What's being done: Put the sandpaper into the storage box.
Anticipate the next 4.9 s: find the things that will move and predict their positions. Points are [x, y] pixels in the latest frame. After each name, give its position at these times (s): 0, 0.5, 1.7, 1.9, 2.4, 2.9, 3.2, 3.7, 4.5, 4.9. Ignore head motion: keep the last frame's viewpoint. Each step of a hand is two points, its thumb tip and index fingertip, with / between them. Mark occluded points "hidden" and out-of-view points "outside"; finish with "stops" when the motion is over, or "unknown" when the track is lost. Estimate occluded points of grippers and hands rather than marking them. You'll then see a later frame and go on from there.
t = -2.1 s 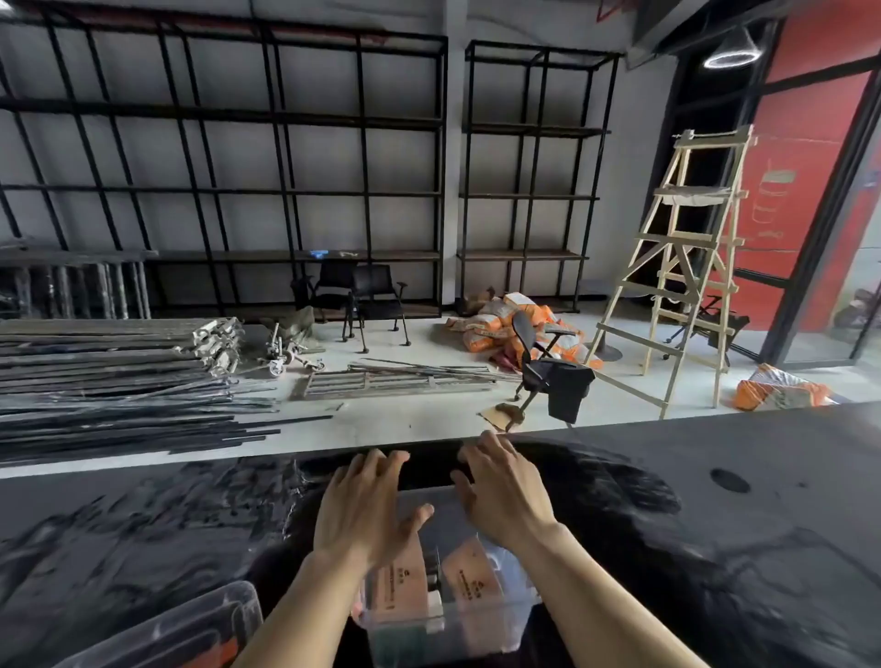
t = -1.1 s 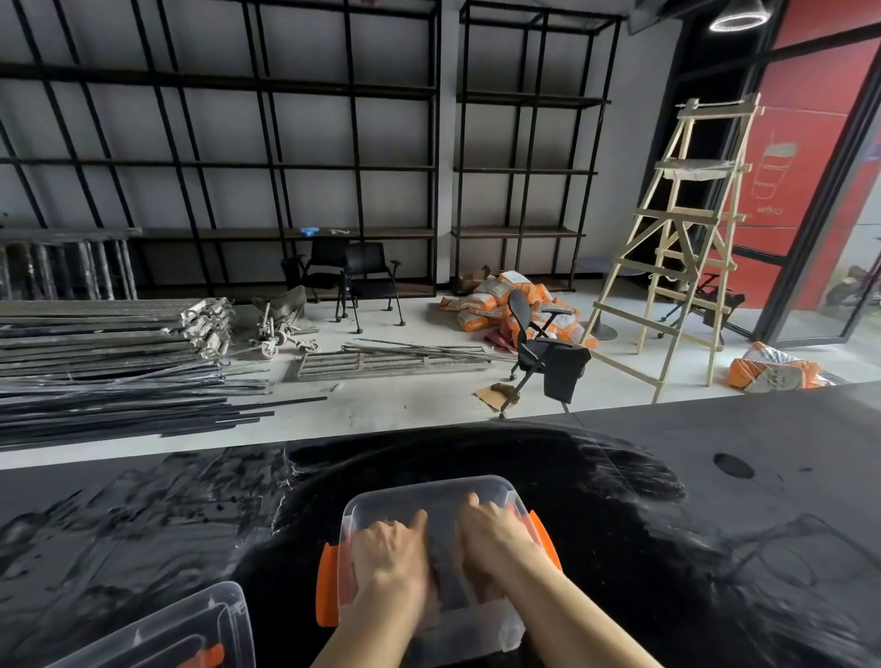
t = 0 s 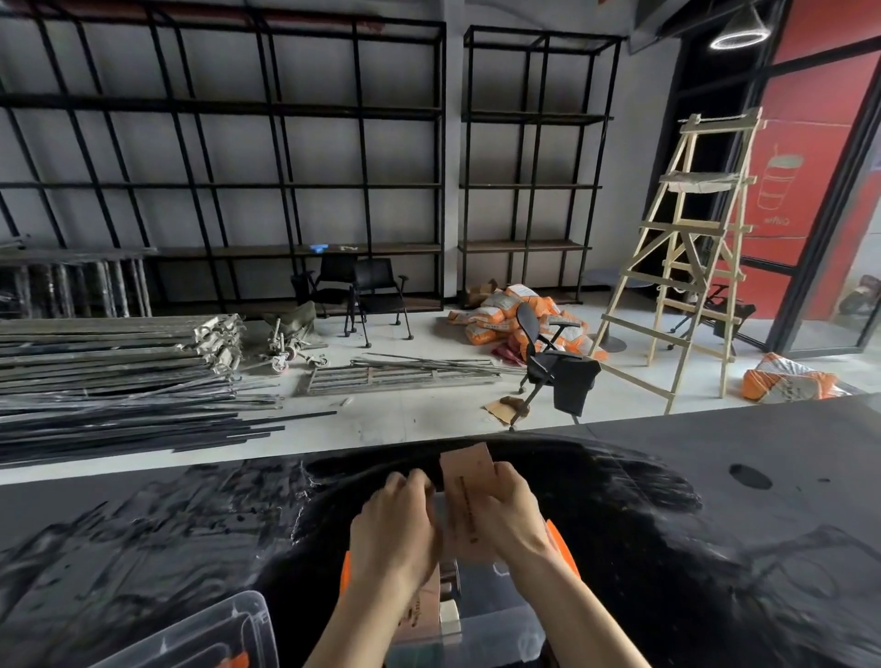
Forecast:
clear plastic storage box with orange latches: [461, 592] [461, 592] [461, 592] [461, 592] [461, 592] [461, 592] [461, 592] [461, 592] [441, 566] [438, 567]
stack of brown sandpaper sheets: [471, 499] [481, 528] [436, 468] [431, 472] [435, 467] [434, 492] [440, 496] [486, 487] [503, 564] [496, 585]
left hand: [428, 496]/[432, 486] [429, 557]/[417, 506] [391, 427]/[403, 433] [386, 433]/[401, 445] [406, 445]/[420, 448] [446, 449]/[451, 449] [444, 465]/[437, 466] [466, 479]/[467, 488] [442, 556]/[455, 560] [487, 616]/[489, 596]
right hand: [476, 495]/[473, 479] [485, 516]/[478, 499] [457, 473]/[450, 458] [457, 429]/[438, 459] [481, 444]/[451, 468] [449, 427]/[422, 449] [453, 436]/[431, 455] [488, 469]/[486, 492] [512, 505]/[506, 472] [517, 510]/[506, 478]

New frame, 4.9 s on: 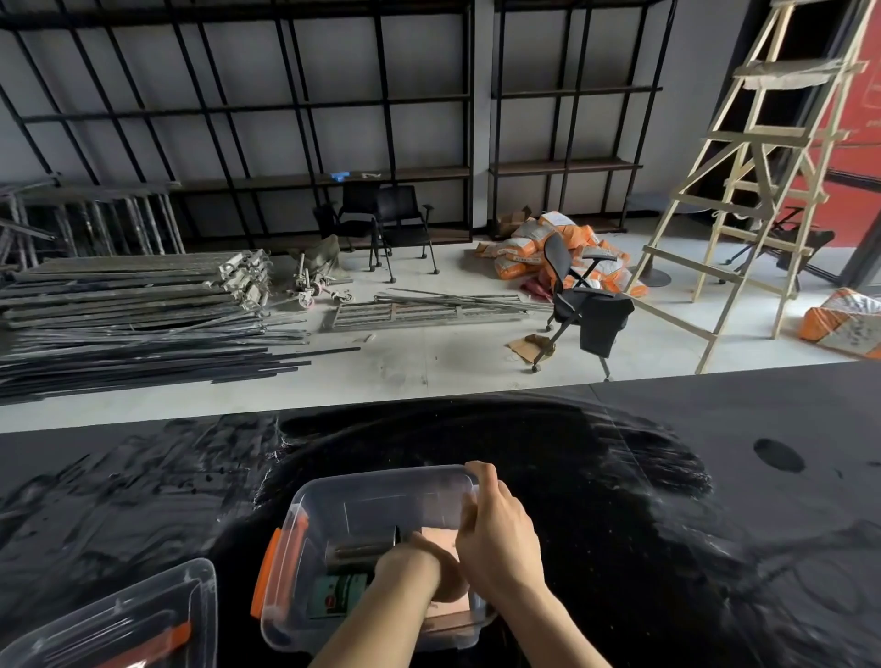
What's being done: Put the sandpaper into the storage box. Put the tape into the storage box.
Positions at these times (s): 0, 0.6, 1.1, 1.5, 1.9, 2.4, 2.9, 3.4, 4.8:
stack of brown sandpaper sheets: [443, 578] [445, 581] [447, 585] [447, 586] [449, 586] [419, 586] stops
shiny metallic cylinder: [358, 554] [358, 554] [358, 554] [358, 554] [358, 554] [338, 550] [320, 546] [324, 556] [342, 540]
left hand: [442, 598]/[449, 575] [445, 599]/[449, 546] [438, 605]/[450, 535] [431, 605]/[452, 527] [426, 599]/[450, 530] [382, 554]/[404, 517] [332, 559]/[339, 546] [336, 544]/[342, 518] [298, 509]/[299, 478]
right hand: [472, 501]/[466, 462] [466, 485]/[464, 462] [503, 551]/[534, 493] [504, 549]/[534, 492] [504, 548]/[535, 494] [489, 489]/[500, 472] [392, 502]/[401, 440] [414, 508]/[424, 446] [322, 508]/[343, 556]

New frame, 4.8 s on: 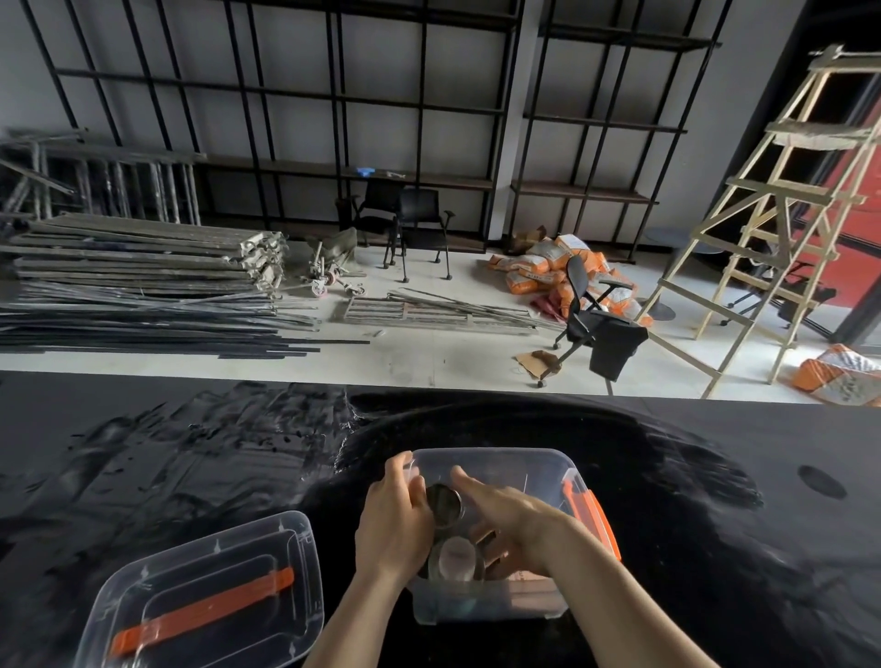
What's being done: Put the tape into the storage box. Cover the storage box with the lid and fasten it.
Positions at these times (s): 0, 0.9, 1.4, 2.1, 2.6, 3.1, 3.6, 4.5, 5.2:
clear plastic storage box with orange latches: [496, 534] [502, 527] [502, 527] [502, 527] [502, 527] [502, 527] [502, 527] [502, 522] [506, 519]
clear plastic lid with orange handle: [204, 603] [204, 603] [213, 613] [307, 424] [495, 388] [500, 399] [496, 498] [492, 485] [493, 487]
left hand: [415, 471]/[409, 445] [388, 444]/[372, 423] [96, 589]/[34, 617] [192, 404]/[201, 427] [405, 360]/[414, 378] [416, 361]/[409, 357] [435, 467]/[419, 436] [430, 455]/[390, 455] [434, 454]/[408, 442]
right hand: [447, 471]/[453, 520] [446, 441]/[452, 461] [252, 548]/[301, 532] [403, 392]/[384, 377] [595, 383]/[579, 363] [603, 351]/[604, 363] [581, 436]/[592, 463] [567, 453]/[589, 488] [578, 452]/[577, 448]

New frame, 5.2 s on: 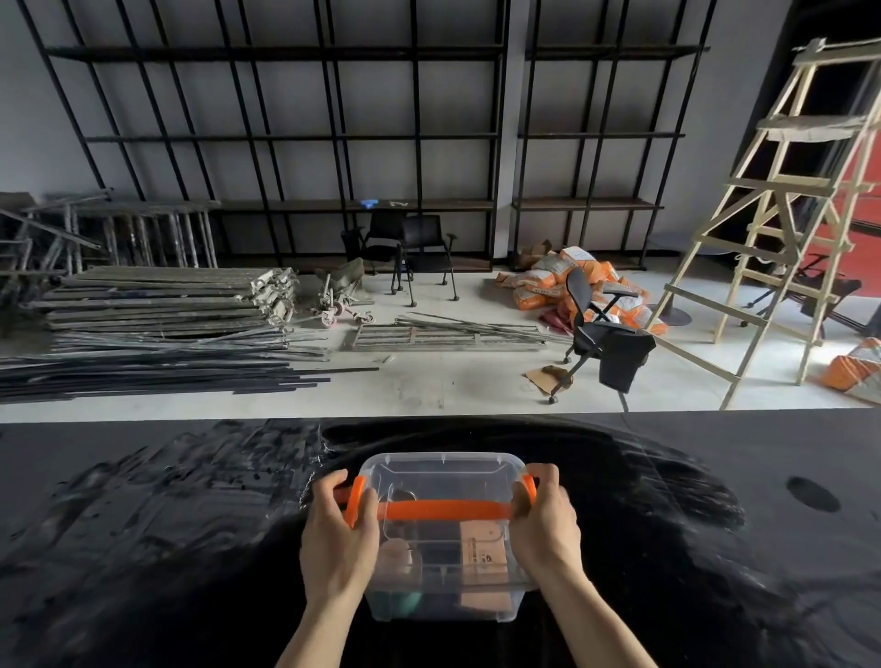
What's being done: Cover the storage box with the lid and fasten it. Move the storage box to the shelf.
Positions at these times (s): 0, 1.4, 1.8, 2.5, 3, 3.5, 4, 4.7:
shiny metallic cylinder: [399, 512] outside hidden hidden hidden hidden hidden hidden
green bottle with white cap: [396, 574] outside hidden hidden hidden hidden hidden hidden
left hand: [372, 487]/[350, 475] outside unknown

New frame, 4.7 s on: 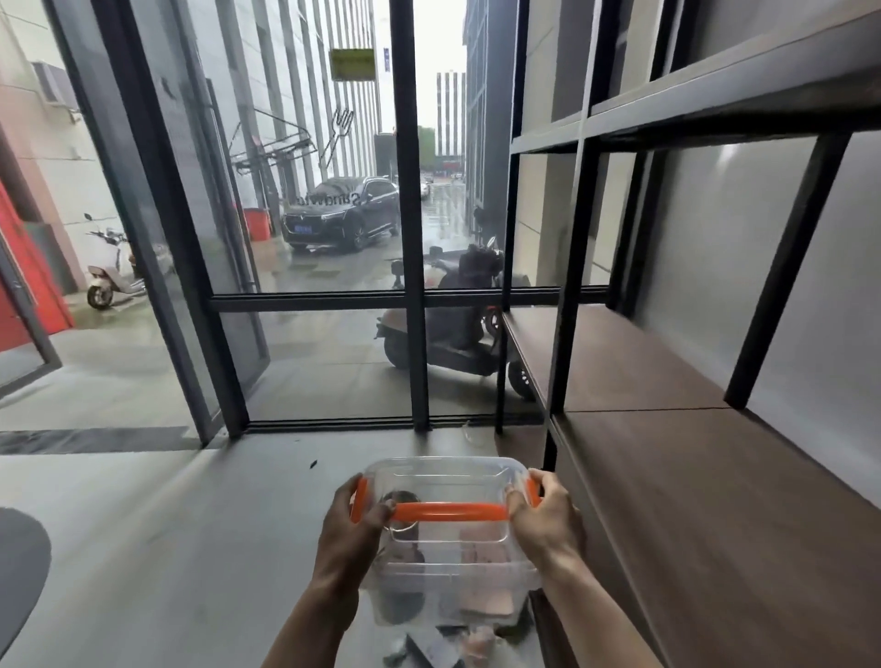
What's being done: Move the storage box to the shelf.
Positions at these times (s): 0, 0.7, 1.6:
clear plastic storage box with orange latches: [446, 548] [661, 424] [779, 592]
clear plastic lid with orange handle: [447, 516] [669, 412] [790, 590]
stack of brown sandpaper sheets: [486, 570] [683, 443] [794, 628]
shiny metallic cylinder: [401, 514] [641, 391] [774, 550]
green bottle with white cap: [399, 581] [621, 418] [736, 559]
left hand: [393, 490]/[363, 469] [635, 384]/[622, 374] [760, 543]/[757, 524]
right hand: [509, 478]/[525, 469] [731, 416]/[758, 423] [863, 631]/outside

